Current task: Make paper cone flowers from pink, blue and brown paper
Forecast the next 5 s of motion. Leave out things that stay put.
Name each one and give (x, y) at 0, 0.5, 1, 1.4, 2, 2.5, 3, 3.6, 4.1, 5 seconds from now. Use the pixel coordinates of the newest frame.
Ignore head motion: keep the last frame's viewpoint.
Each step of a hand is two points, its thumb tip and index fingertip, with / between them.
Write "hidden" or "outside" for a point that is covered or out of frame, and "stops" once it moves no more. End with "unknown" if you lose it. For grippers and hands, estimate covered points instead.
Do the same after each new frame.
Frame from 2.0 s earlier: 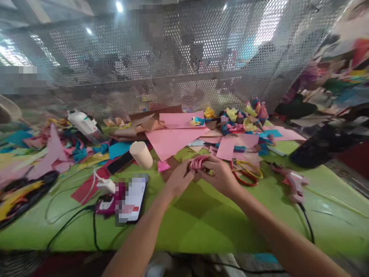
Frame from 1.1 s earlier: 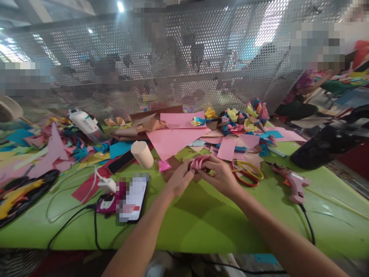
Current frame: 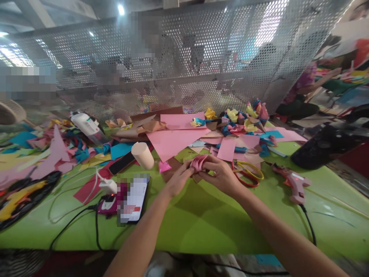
right hand: (198, 172)/(197, 176) (197, 174)/(199, 178) (197, 172)/(197, 176) (199, 171)/(198, 175) (200, 170)/(198, 166) (200, 168)/(199, 168) (200, 169)/(201, 172) (200, 169)/(200, 171) (200, 169)/(202, 170) (287, 182)/(302, 181)

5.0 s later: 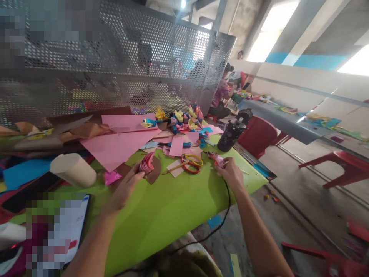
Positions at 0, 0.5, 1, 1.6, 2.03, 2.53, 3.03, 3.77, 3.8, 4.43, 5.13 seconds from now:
pink hot glue gun: (219, 161) (225, 168) (183, 172) (175, 172) (173, 172) (175, 171) (172, 172) (177, 170) (177, 170) (229, 152) (222, 158)
right hand: (215, 165)/(222, 163) (222, 170)/(221, 170) (178, 182)/(177, 182) (169, 181)/(173, 185) (168, 182)/(173, 187) (171, 179)/(171, 183) (168, 181)/(170, 184) (173, 179)/(170, 180) (173, 180)/(171, 181) (220, 157)/(223, 159) (196, 163)/(195, 163)

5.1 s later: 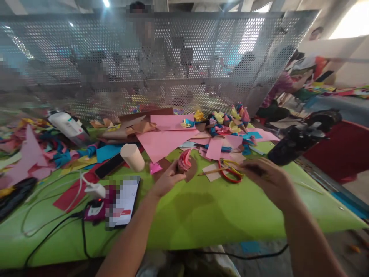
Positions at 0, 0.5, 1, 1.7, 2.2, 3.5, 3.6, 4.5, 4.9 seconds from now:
pink hot glue gun: (282, 170) (273, 175) stops
right hand: (243, 170)/(239, 169) (188, 178)/(188, 175) (189, 177)/(187, 176) (192, 172)/(191, 171) (194, 170)/(188, 171) (193, 171)/(190, 174) stops

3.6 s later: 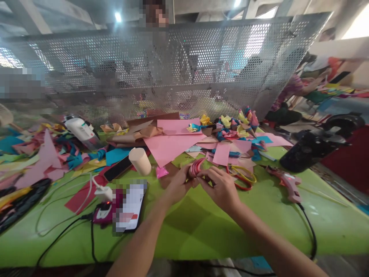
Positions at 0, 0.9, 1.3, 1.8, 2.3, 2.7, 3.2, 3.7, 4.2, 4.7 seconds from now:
pink and brown paper cone flower: (195, 169) (195, 170) (194, 168) (193, 167) (192, 163) (203, 168) stops
left hand: (199, 180)/(197, 167) (200, 182)/(200, 167) (198, 179)/(198, 165) (197, 177)/(195, 166) (194, 174)/(194, 160) (198, 176)/(200, 162) (199, 176)/(205, 172) (202, 177)/(205, 174) stops
right hand: (200, 177)/(197, 180) (203, 177)/(200, 182) (203, 176)/(200, 179) (206, 175)/(211, 179) (197, 177)/(198, 167) (194, 178)/(196, 171) (196, 177)/(201, 171) (195, 177)/(201, 174) stops

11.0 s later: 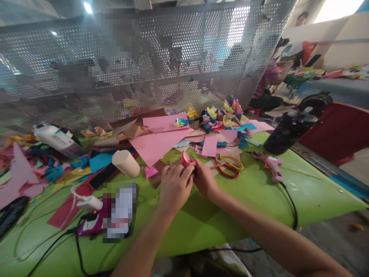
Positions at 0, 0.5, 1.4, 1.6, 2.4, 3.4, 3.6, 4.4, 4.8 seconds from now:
pink and brown paper cone flower: (188, 161) (188, 161) (189, 164) (189, 165) (181, 165) stops
left hand: (190, 173)/(194, 167) (189, 172)/(192, 168) (184, 168)/(185, 164) (184, 168)/(184, 164) (186, 175)/(185, 160) (191, 178)/(187, 163) (192, 178)/(187, 164) unknown
right hand: (191, 172)/(188, 169) (190, 173)/(188, 168) (181, 174)/(185, 170) (181, 176)/(184, 172) (192, 161)/(184, 152) (182, 168)/(184, 169) (184, 168)/(184, 169) (183, 171)/(184, 172) (184, 170)/(186, 174)

